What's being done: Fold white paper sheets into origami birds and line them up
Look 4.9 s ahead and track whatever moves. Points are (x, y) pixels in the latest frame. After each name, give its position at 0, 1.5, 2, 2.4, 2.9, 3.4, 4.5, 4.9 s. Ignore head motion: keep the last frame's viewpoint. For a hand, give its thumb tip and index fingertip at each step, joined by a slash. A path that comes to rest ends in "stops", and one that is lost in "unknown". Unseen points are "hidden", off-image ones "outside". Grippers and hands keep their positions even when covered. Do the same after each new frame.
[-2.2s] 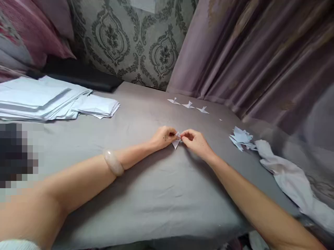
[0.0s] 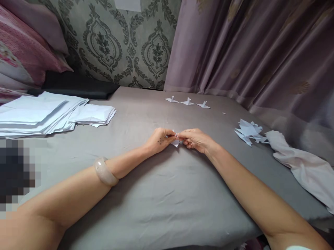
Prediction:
white origami bird: (176, 141) (171, 136) (171, 137) (171, 134) (173, 134) (173, 142) (173, 143) (174, 138)
left hand: (177, 138)/(177, 141) (173, 134)/(172, 132) (164, 131)/(170, 132) (167, 138)/(167, 134) (174, 137)/(173, 133) (174, 139)/(172, 141) (172, 139)/(172, 142) (174, 139)/(175, 142)
right hand: (176, 136)/(180, 138) (181, 134)/(184, 137) (180, 135)/(183, 140) (183, 135)/(183, 138) (177, 136)/(176, 138) (178, 139)/(177, 138) (175, 136)/(174, 140) (176, 136)/(178, 142)

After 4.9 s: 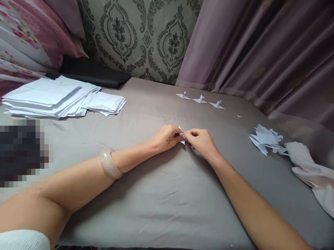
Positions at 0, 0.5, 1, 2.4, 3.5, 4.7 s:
white origami bird: (182, 137) (182, 136) (182, 136) (180, 137) (177, 126) (178, 126)
left hand: (183, 137)/(183, 140) (183, 137)/(184, 140) (185, 137)/(183, 141) (181, 132)/(180, 137) (170, 130)/(172, 129) (175, 132)/(175, 131)
right hand: (185, 134)/(186, 141) (184, 137)/(190, 140) (184, 136)/(189, 140) (188, 134)/(190, 136) (188, 136)/(184, 133) (185, 137)/(177, 132)

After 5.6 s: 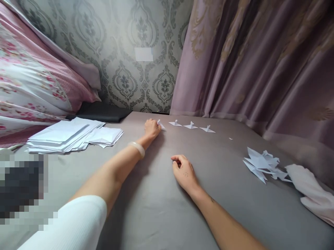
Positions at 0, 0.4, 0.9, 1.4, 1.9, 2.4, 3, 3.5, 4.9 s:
small white paper sheet: (106, 135) (106, 135) (106, 135) (106, 135) (106, 135) (106, 135) (106, 135) (109, 134) (156, 154)
left hand: (158, 125)/(157, 126) (161, 122)/(159, 123) (162, 121)/(160, 122) (155, 125)/(153, 125) (108, 132)/(108, 132) (86, 130)/(89, 127) (116, 139)/(105, 128) (107, 139)/(104, 135) unknown
right hand: (176, 163)/(171, 160) (175, 164)/(170, 161) (175, 163)/(169, 162) (176, 163)/(169, 162) (175, 164)/(169, 162) (173, 163)/(170, 161) (172, 163)/(170, 161) (172, 163)/(169, 162) (173, 154)/(171, 152)

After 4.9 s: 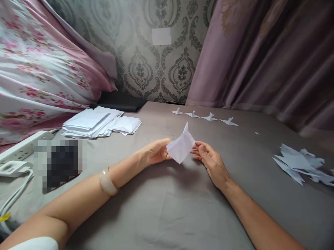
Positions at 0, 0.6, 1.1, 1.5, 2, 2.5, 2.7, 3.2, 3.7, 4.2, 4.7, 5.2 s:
small white paper sheet: (181, 145) (186, 149) (181, 152) (182, 158) (189, 153) (186, 156) (186, 158) (186, 156) (184, 157) (186, 157) (183, 156) (187, 157)
right hand: (198, 147)/(194, 144) (195, 149)/(195, 156) (191, 166)/(185, 151) (200, 162)/(185, 160) (205, 161)/(189, 156) (195, 166)/(187, 164) (194, 167)/(191, 170) (194, 159)/(199, 168) (195, 159)/(201, 167) (197, 159)/(194, 157) (202, 163)/(189, 160) (201, 163)/(191, 155)

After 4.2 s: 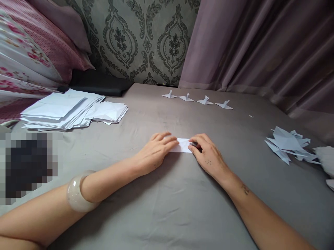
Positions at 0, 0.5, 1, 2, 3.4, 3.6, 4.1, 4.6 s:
left hand: (164, 150)/(178, 144) (164, 161)/(163, 167) (180, 153)/(177, 148) (169, 154)/(176, 151) (179, 150)/(178, 153) (179, 150)/(175, 152) (172, 146)/(176, 146) (173, 147)/(172, 149)
right hand: (192, 146)/(188, 144) (196, 150)/(183, 148) (196, 150)/(185, 143) (186, 153)/(181, 154) (186, 145)/(183, 141) (188, 146)/(181, 141) (185, 148)/(180, 144) (185, 147)/(183, 150)

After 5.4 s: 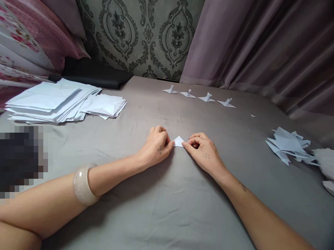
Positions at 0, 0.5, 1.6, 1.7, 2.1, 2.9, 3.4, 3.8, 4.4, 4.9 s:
small white paper sheet: (178, 142) (179, 142) (178, 142) (178, 142) (179, 142) (185, 139) (185, 142) stops
left hand: (173, 143)/(168, 146) (167, 144)/(172, 148) (169, 157)/(165, 160) (170, 156)/(164, 160) (173, 145)/(168, 145) (177, 144)/(181, 139) (182, 144)/(183, 140) stops
right hand: (184, 143)/(188, 149) (187, 144)/(182, 144) (187, 161)/(178, 152) (190, 161)/(181, 155) (195, 153)/(189, 155) (187, 146)/(191, 132) (189, 144)/(190, 133) (190, 145)/(190, 134) (193, 145)/(189, 144) (195, 143)/(187, 142)

